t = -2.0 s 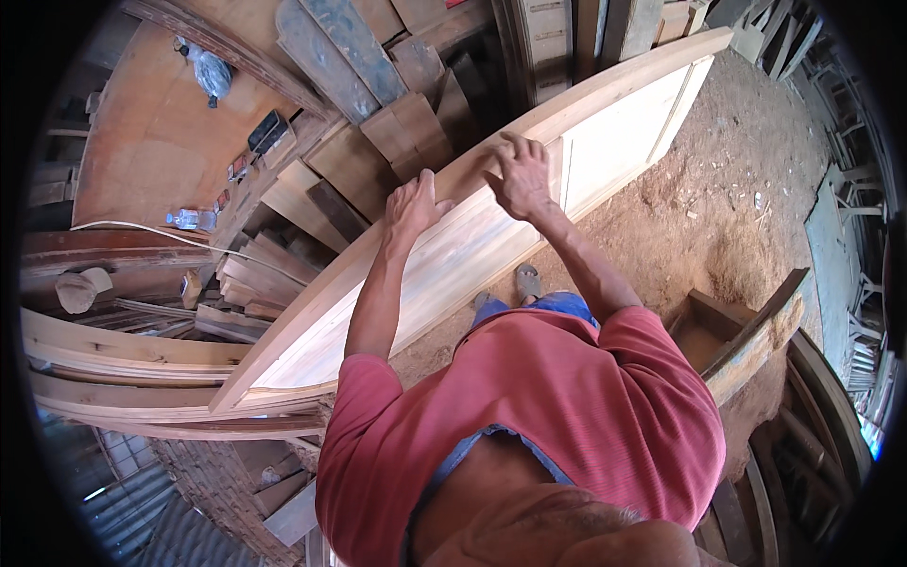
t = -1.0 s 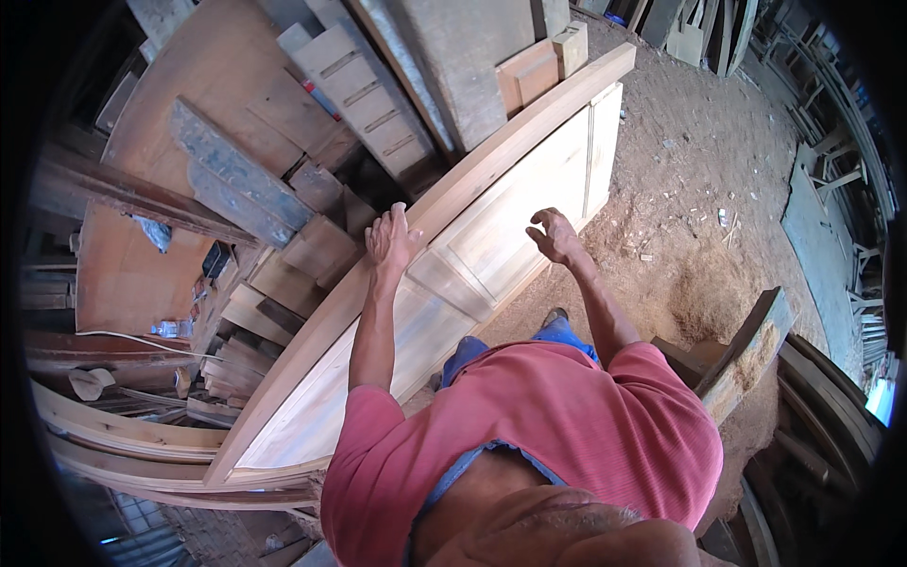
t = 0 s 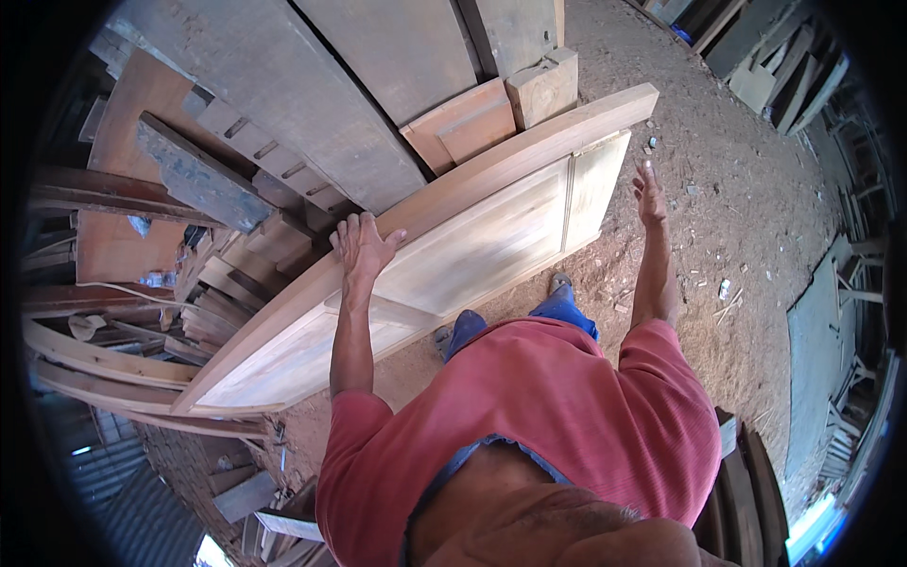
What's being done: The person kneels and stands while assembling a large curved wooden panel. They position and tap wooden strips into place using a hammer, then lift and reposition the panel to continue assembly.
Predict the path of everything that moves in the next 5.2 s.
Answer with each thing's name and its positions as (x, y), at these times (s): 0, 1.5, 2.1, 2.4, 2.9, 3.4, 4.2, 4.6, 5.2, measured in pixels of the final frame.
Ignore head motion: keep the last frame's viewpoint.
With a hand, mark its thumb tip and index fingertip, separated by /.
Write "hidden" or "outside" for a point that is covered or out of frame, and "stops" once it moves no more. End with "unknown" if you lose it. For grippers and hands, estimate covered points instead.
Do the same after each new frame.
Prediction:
left hand: (398, 237)/(368, 220) (480, 200)/(455, 175) (478, 201)/(456, 173) (480, 202)/(455, 173) (489, 203)/(472, 180) (489, 202)/(465, 176) (489, 206)/(467, 178) (489, 208)/(466, 186) (497, 199)/(474, 186)
right hand: (646, 163)/(643, 160) (641, 125)/(612, 126) (641, 122)/(615, 126) (642, 124)/(616, 126) (646, 130)/(632, 131) (637, 128)/(620, 129) (634, 135)/(621, 140) (686, 136)/(686, 142) (604, 121)/(606, 98)

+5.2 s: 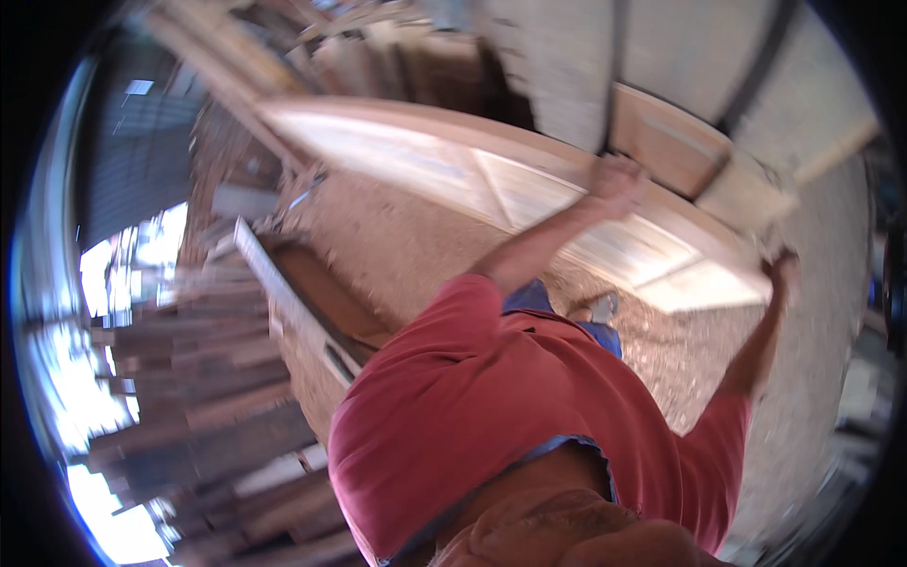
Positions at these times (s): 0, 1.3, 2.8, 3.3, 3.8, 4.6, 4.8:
dark-handled metal hammer: hidden (365, 369) (324, 171) (287, 125) (279, 106) (285, 96) (296, 106)
left hand: (637, 209)/(634, 180) (382, 377)/(375, 384) (304, 151)/(300, 149) (314, 112)/(310, 111) (294, 121)/(280, 116) (281, 107)/(277, 98) (282, 107)/(277, 98)
right hand: (764, 262)/(783, 252) (491, 221)/(503, 219) (318, 184)/(331, 179) (280, 139)/(290, 133) (277, 113)/(282, 111) (283, 106)/(288, 97) (293, 113)/(300, 105)

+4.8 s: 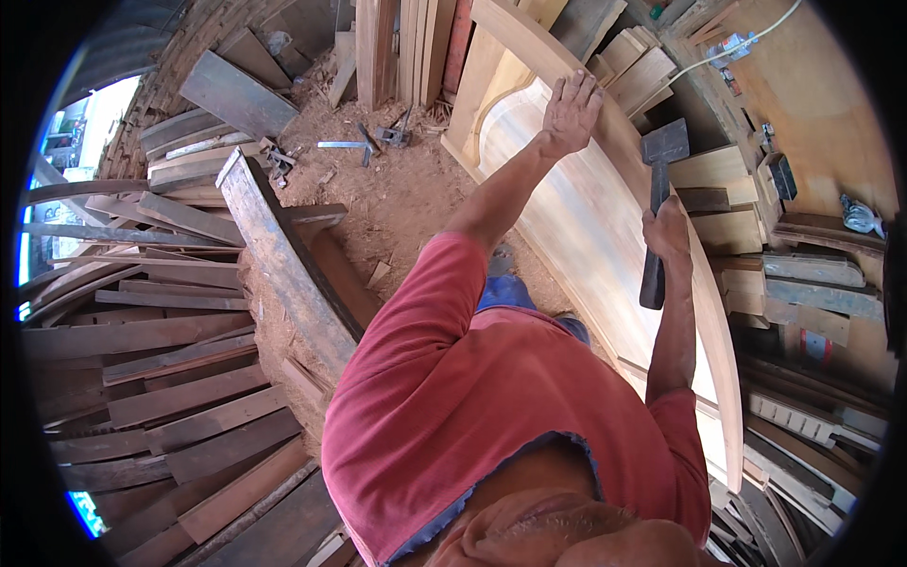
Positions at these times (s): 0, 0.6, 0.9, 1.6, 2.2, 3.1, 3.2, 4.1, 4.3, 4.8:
dark-handled metal hammer: (660, 206) (683, 267) (652, 293) (540, 426) (525, 418) (502, 379) (503, 380) (527, 435) (553, 459) (605, 450)
left hand: (589, 113)/(598, 89) (581, 111)/(594, 84) (565, 131)/(563, 93) (498, 336)/(492, 328) (474, 331)/(469, 329) (402, 341)/(400, 345) (401, 339)/(401, 343) (462, 331)/(461, 319) (522, 349)/(529, 337) (618, 395)/(631, 393)
right hand: (647, 210)/(663, 208) (679, 267)/(689, 265) (644, 299)/(646, 299) (540, 416)/(538, 415) (506, 431)/(509, 429) (511, 418)/(519, 417) (508, 416)/(516, 416) (539, 423)/(527, 422) (558, 454)/(552, 450) (616, 444)/(609, 443)

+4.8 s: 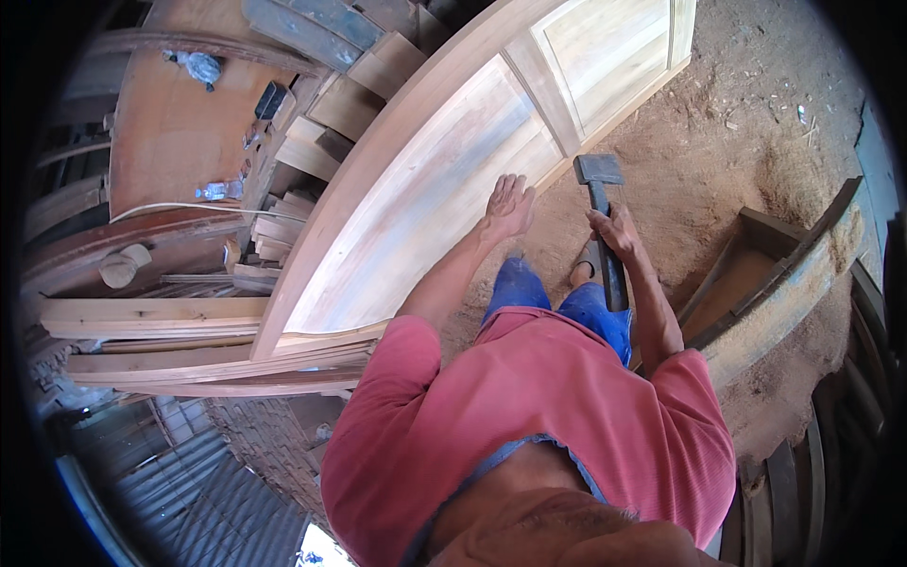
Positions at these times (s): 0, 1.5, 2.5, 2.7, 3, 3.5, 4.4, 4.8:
dark-handled metal hammer: (605, 227) (558, 170) (584, 259) (603, 295) (640, 248) (598, 207) (461, 273) (442, 314)
left hand: (528, 214)/(529, 192) (521, 120)/(516, 115) (511, 181)/(511, 168) (474, 288)/(469, 285) (514, 369)/(511, 372) (535, 354)/(535, 354) (483, 401)/(489, 396) (496, 473)/(506, 477)
right hand: (589, 214)/(596, 220) (545, 159)/(553, 170) (574, 253)/(581, 256) (593, 295)/(599, 296) (631, 256)/(638, 254) (592, 221)/(601, 216) (469, 287)/(472, 273) (451, 313)/(451, 303)

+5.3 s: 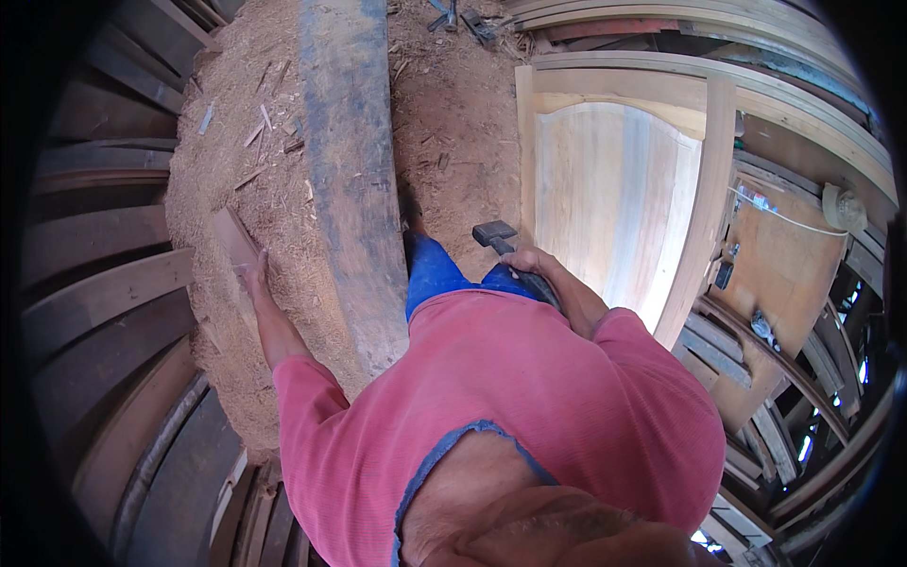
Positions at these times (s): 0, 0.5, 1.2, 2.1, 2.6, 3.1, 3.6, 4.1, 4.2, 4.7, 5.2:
dark-handled metal hammer: (516, 261) (500, 281) (507, 325) (508, 400) (519, 418) (533, 430) (528, 425) (537, 421) (538, 421) (535, 418) (540, 410)
short grooved wooden block: (238, 245) (246, 232) (512, 252) (581, 379) (576, 394) (571, 384) (573, 372) stops
left hand: (260, 256)/(238, 270) (264, 233)/(259, 237) (502, 252)/(492, 238) (570, 376)/(567, 372) (572, 395)/(564, 386) (571, 382)/(561, 375) (573, 369)/(566, 364) (574, 372)/(568, 367) (574, 368)/(568, 364) (568, 372)/(563, 366) (567, 371)/(561, 365)
right hand: (499, 259)/(507, 267) (487, 283)/(496, 288) (499, 323)/(500, 321) (517, 390)/(509, 390) (528, 410)/(523, 410) (539, 423)/(533, 423) (534, 419)/(529, 420) (543, 416)/(538, 415) (544, 415)/(538, 415) (543, 413)/(536, 413) (546, 403)/(541, 404)

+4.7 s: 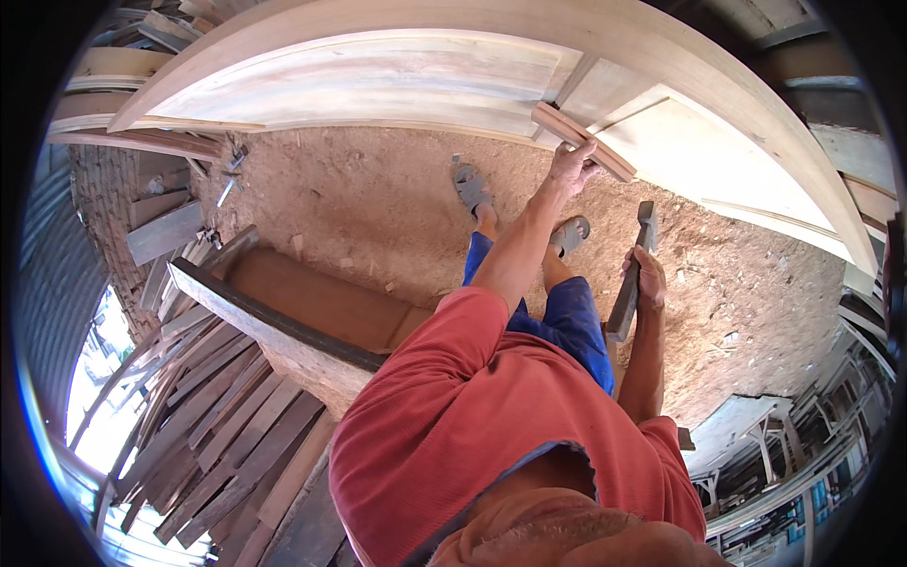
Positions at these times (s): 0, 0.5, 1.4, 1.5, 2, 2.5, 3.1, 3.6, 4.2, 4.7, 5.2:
dark-handled metal hammer: (633, 269) (625, 247) (616, 276) (614, 274) (626, 266) (627, 254) (625, 253) (627, 250) (653, 250) (633, 286) (610, 261)
short grooved wooden block: (584, 142) (582, 142) (584, 147) (587, 145) (588, 140) (586, 139) (585, 143) (586, 141) (588, 140) (596, 175) (569, 177)
left hand: (594, 139)/(590, 137) (591, 140)/(587, 138) (585, 135)/(575, 133) (583, 135)/(576, 133) (586, 130)/(578, 128) (584, 128)/(579, 127) (585, 132)/(579, 129) (586, 131)/(581, 129) (587, 130)/(581, 127) (601, 166)/(580, 155) (568, 165)/(568, 165)
right hand: (640, 247)/(629, 257) (623, 226)/(620, 235) (617, 254)/(611, 262) (617, 254)/(609, 261) (627, 246)/(619, 255) (624, 235)/(623, 242) (620, 236)/(619, 240) (627, 232)/(627, 237) (653, 232)/(651, 236) (628, 267)/(624, 275) (606, 242)/(601, 252)

